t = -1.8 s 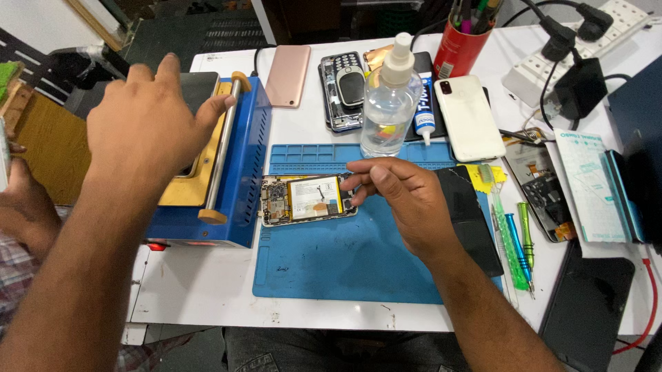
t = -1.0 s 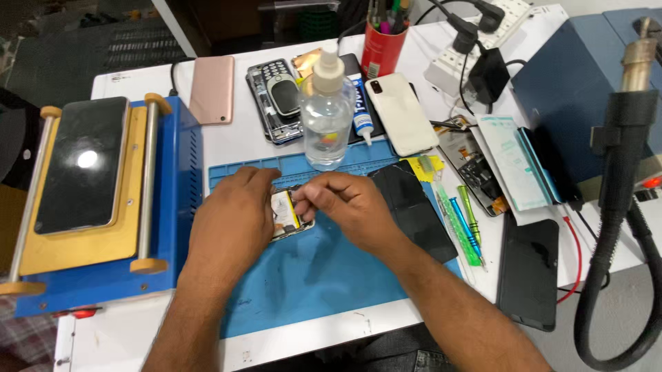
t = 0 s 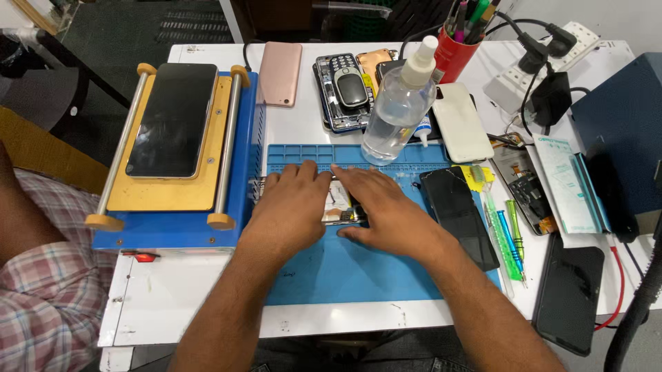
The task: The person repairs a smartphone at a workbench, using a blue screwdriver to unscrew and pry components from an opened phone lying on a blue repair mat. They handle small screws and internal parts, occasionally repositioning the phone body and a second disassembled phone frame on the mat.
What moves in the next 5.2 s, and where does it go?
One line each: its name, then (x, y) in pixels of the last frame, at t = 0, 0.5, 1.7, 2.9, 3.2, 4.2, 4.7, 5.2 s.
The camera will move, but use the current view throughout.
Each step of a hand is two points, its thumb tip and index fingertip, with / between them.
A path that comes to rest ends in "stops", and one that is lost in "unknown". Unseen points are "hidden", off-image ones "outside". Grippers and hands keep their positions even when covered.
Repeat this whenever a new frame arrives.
opened phone with exposed battery: (333, 203) (388, 218) (357, 268) stops
dark smartphone with gray back: (458, 218) (458, 218) (453, 211) (545, 151) (529, 139) (491, 140) stops
blue screwdriver: (510, 242) (510, 242) (510, 242) (510, 242) (510, 242) (510, 242) (501, 232) (530, 216)
green screwdriver: (515, 229) (515, 229) (515, 229) (515, 229) (515, 229) (515, 229) (515, 229) (501, 219)
left hand: (313, 225)/(322, 179) (368, 253)/(394, 176) (331, 139)/(338, 130) (376, 182)/(378, 173) (366, 180)/(367, 174) (358, 166)/(357, 162) (340, 149)/(340, 145) (344, 151)/(343, 148)
right hand: (339, 238)/(333, 167) (406, 257)/(420, 177) (439, 236)/(472, 198) (551, 150)/(560, 143) (535, 148)/(539, 133) (530, 221)/(531, 215) (501, 252)/(513, 251) (529, 221)/(515, 222)

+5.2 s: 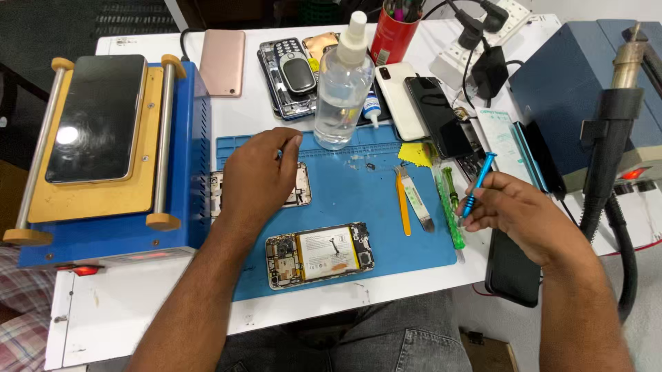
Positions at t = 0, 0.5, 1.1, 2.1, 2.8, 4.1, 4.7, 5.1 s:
blue screwdriver: (477, 186) (475, 177) (367, 146) (376, 149) (373, 150) (394, 168) (387, 169) (419, 153)
left hand: (298, 140)/(298, 137) (308, 145)/(307, 139) (326, 170)/(332, 150) (265, 177)/(280, 170) (282, 198)/(283, 200) (317, 172)/(324, 187) (327, 178)/(331, 188) (338, 246)/(333, 212)
right hand: (482, 192)/(470, 195) (471, 183)/(463, 186) (358, 154)/(364, 142) (366, 159)/(396, 113) (364, 161)/(394, 114) (374, 180)/(427, 144) (364, 179)/(415, 142) (401, 161)/(452, 128)

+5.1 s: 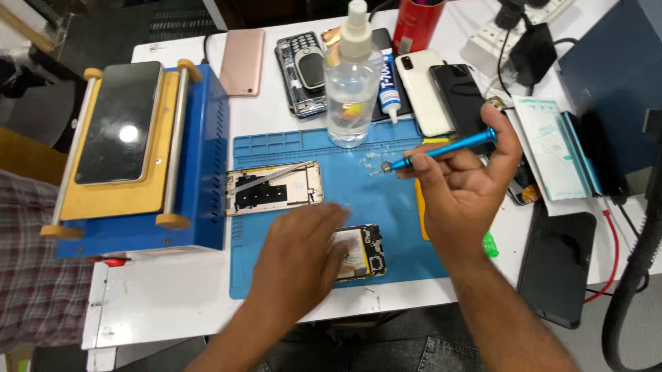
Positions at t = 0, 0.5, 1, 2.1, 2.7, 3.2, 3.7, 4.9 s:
opened phone with exposed battery: (346, 253) (327, 255) (326, 256) (332, 261) stops
blue screwdriver: (442, 150) (471, 226) (463, 234) (413, 228) (402, 221) (392, 214) (395, 210) (386, 210)
left hand: (354, 247)/(348, 212) (362, 315)/(375, 257) (365, 319)/(376, 264) (373, 333)/(383, 271) (373, 330)/(383, 268) (373, 330)/(383, 268) (372, 328)/(383, 267) (371, 319)/(368, 271)
right hand: (421, 159)/(482, 121) (461, 230)/(504, 196) (449, 239)/(496, 201) (398, 237)/(429, 203) (388, 232)/(377, 200) (387, 226)/(383, 182) (387, 225)/(379, 180) (381, 223)/(372, 175)

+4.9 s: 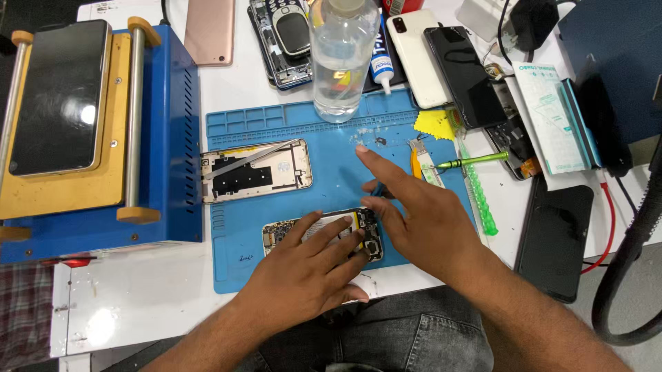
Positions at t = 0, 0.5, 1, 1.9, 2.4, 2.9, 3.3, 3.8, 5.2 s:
blue screwdriver: (379, 189) (379, 164) (315, 157) (414, 225) (407, 225) (413, 247) (406, 257) (417, 252) (417, 253)
left hand: (365, 301)/(361, 253) (372, 298)/(369, 253) (379, 302)/(374, 257) (360, 270)/(361, 247) (359, 269)/(358, 234) (352, 263)/(357, 231) (354, 262)/(358, 231) (360, 269)/(356, 243) (367, 278)/(366, 253)
right hand: (373, 203)/(363, 152) (361, 179)/(389, 114) (307, 174)/(303, 116) (400, 237)/(439, 184) (391, 238)/(430, 188) (390, 255)/(442, 221) (382, 260)/(436, 237) (390, 258)/(454, 228) (399, 259)/(430, 229)

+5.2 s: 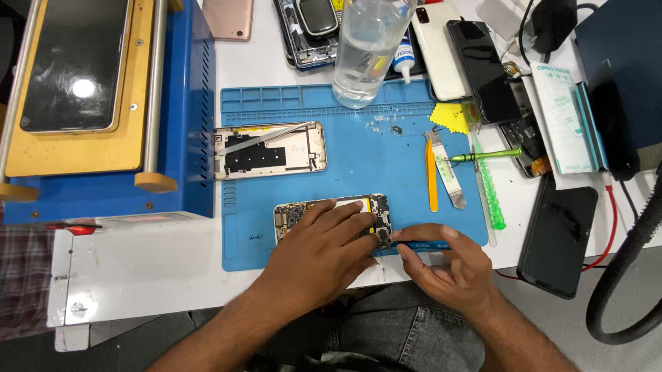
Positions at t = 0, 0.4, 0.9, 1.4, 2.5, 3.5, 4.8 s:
blue screwdriver: (422, 245) hidden hidden hidden (445, 186) (438, 189) (421, 194)
left hand: (370, 267)/(371, 243) (370, 266)/(372, 240) (368, 264)/(372, 240) (368, 263)/(374, 237) (295, 162)/(303, 157) (322, 167)/(319, 173) (342, 178)/(342, 197)
right hand: (402, 251)/(440, 220) (409, 257)/(384, 237) (387, 258)/(384, 216) (393, 251)/(380, 211) (427, 196)/(491, 146) (414, 200)/(479, 150) (392, 203)/(471, 160)

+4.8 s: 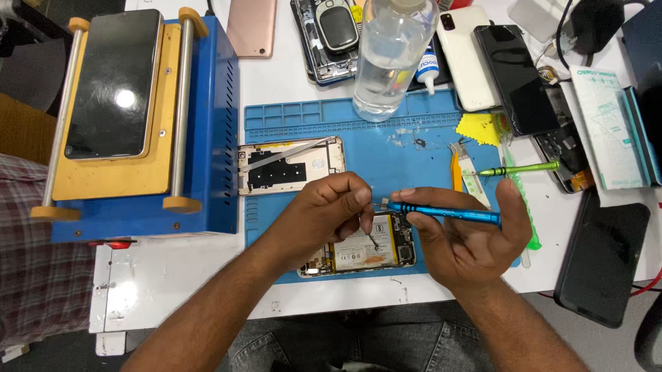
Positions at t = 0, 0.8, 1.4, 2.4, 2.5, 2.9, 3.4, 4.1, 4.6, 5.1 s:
blue screwdriver: (446, 212) (457, 204) (476, 243) (440, 246) (423, 243) (423, 237) (423, 229) (458, 225) (460, 231) (454, 201)
left hand: (363, 191)/(364, 210) (349, 177)/(362, 206) (389, 306)/(400, 259) (390, 305)/(399, 259) (389, 307)/(399, 258) (388, 306)/(399, 256) (386, 302)/(398, 256) (316, 173)/(317, 170) (319, 179)/(316, 181) (349, 178)/(349, 191)
right hand: (415, 218)/(500, 179) (425, 211)/(515, 170) (453, 252)/(504, 217) (438, 260)/(451, 222) (445, 261)/(427, 223) (418, 243)/(411, 199) (417, 239)/(412, 196) (443, 237)/(477, 185) (444, 244)/(488, 192) (432, 212)/(507, 160)

